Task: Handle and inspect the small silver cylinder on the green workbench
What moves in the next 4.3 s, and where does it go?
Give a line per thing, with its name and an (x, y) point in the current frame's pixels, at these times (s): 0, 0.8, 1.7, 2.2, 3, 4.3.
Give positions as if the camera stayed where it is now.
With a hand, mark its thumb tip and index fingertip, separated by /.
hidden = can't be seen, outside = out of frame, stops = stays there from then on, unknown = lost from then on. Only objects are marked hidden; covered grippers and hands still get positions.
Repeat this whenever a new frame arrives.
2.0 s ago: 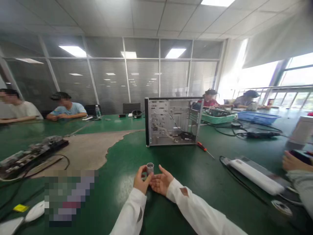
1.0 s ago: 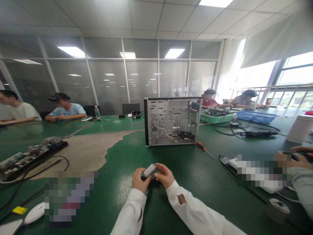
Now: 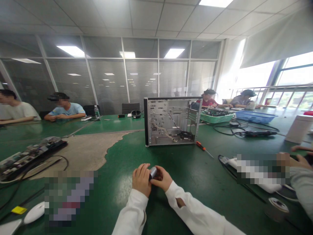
small silver cylinder: (153, 173) (152, 172) (149, 174) (152, 172) (153, 175) (143, 171)
left hand: (148, 179)/(152, 174) (147, 169)/(152, 171) (152, 178)/(149, 170) (154, 178)/(152, 170) (156, 182)/(154, 172) (141, 179)/(142, 167)
right hand: (151, 181)/(155, 167) (153, 184)/(155, 163) (155, 183)/(153, 165) (158, 176)/(155, 167) (156, 173)/(154, 172) (169, 176)/(163, 171)

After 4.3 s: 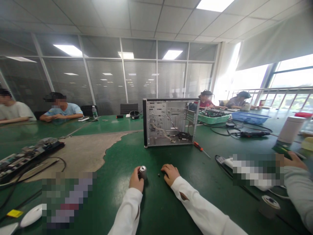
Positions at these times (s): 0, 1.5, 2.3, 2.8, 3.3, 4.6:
small silver cylinder: (142, 172) (154, 187) (231, 176) (239, 184) (239, 184) (241, 182)
left hand: (140, 180)/(141, 168) (146, 188)/(153, 176) (148, 183)/(152, 173) stops
right hand: (167, 176)/(162, 172) (159, 191)/(152, 180) (232, 180)/(227, 170) (167, 183)/(160, 172) (177, 184)/(172, 183) (240, 176)/(240, 175)

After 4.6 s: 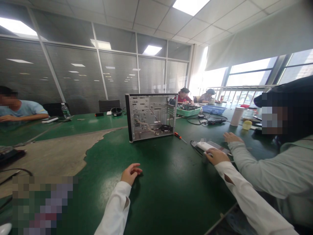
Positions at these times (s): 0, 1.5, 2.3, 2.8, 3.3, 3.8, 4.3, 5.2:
silver cylinder with white end: hidden (135, 164) (136, 166) (135, 165) (134, 162) (137, 162) (136, 162) (141, 156)
left hand: (137, 174)/(140, 165) (137, 173)/(136, 163) (136, 172)/(138, 163) (135, 171)/(136, 163) (137, 167)/(129, 157) (138, 167)/(132, 160) (139, 167)/(133, 161) (139, 168)/(135, 157)
right hand: (206, 153)/(207, 153) (142, 171)/(138, 158) (142, 174)/(137, 160) (144, 174)/(137, 163) (143, 174)/(139, 158) (141, 174)/(139, 160) (139, 174)/(138, 161) (146, 155)/(143, 158)

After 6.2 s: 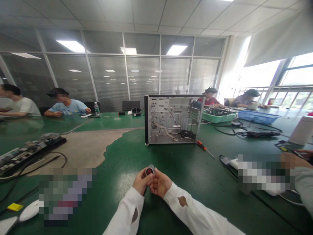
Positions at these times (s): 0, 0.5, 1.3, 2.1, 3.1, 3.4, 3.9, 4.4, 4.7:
silver cylinder with white end: (150, 172) (150, 173) (156, 173) (155, 177) (152, 175) (151, 175) (147, 172) (144, 171) (144, 171)
tiny dark metal part: hidden hidden hidden hidden hidden hidden (157, 162) (159, 170) (161, 174)
left hand: (152, 175)/(151, 169) (154, 180)/(148, 166) (157, 185)/(153, 164) (151, 180)/(154, 165) (155, 182)/(152, 170) (154, 180)/(152, 171) (150, 176)/(148, 167) (144, 178)/(142, 163) (142, 178)/(142, 163)
right hand: (155, 168)/(150, 177) (153, 171)/(151, 173) (155, 180)/(154, 169) (156, 180)/(151, 171) (156, 175)/(153, 171) (155, 173)/(153, 171) (158, 166)/(157, 165) (162, 176)/(161, 174) (166, 176)/(162, 172)

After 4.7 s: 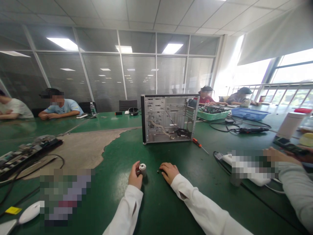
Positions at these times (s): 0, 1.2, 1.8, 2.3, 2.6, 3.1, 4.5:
silver cylinder with white end: (142, 170) (143, 170) (144, 171) (150, 176) (155, 185) (229, 195) (258, 198)
left hand: (141, 177)/(140, 162) (139, 176)/(139, 163) (140, 176)/(141, 164) (144, 177)/(145, 166) stops
right hand: (164, 173)/(160, 170) (164, 173)/(160, 169) (167, 172)/(160, 165) (157, 181)/(153, 167) (157, 191)/(152, 180) (227, 199)/(228, 185) (220, 185)/(214, 180)

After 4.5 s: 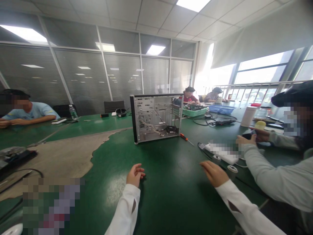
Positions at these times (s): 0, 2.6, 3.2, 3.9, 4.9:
small silver cylinder: (216, 161) (214, 160) (165, 166) (144, 167) (143, 167)
left hand: (141, 173)/(141, 165) (146, 213)/(137, 186) (134, 173)/(133, 165) (146, 172)/(143, 165) (144, 171)/(143, 161)
right hand: (205, 169)/(200, 166) (213, 160)/(211, 155) (166, 169)/(161, 157) (152, 171)/(150, 157) (152, 175)/(147, 162)

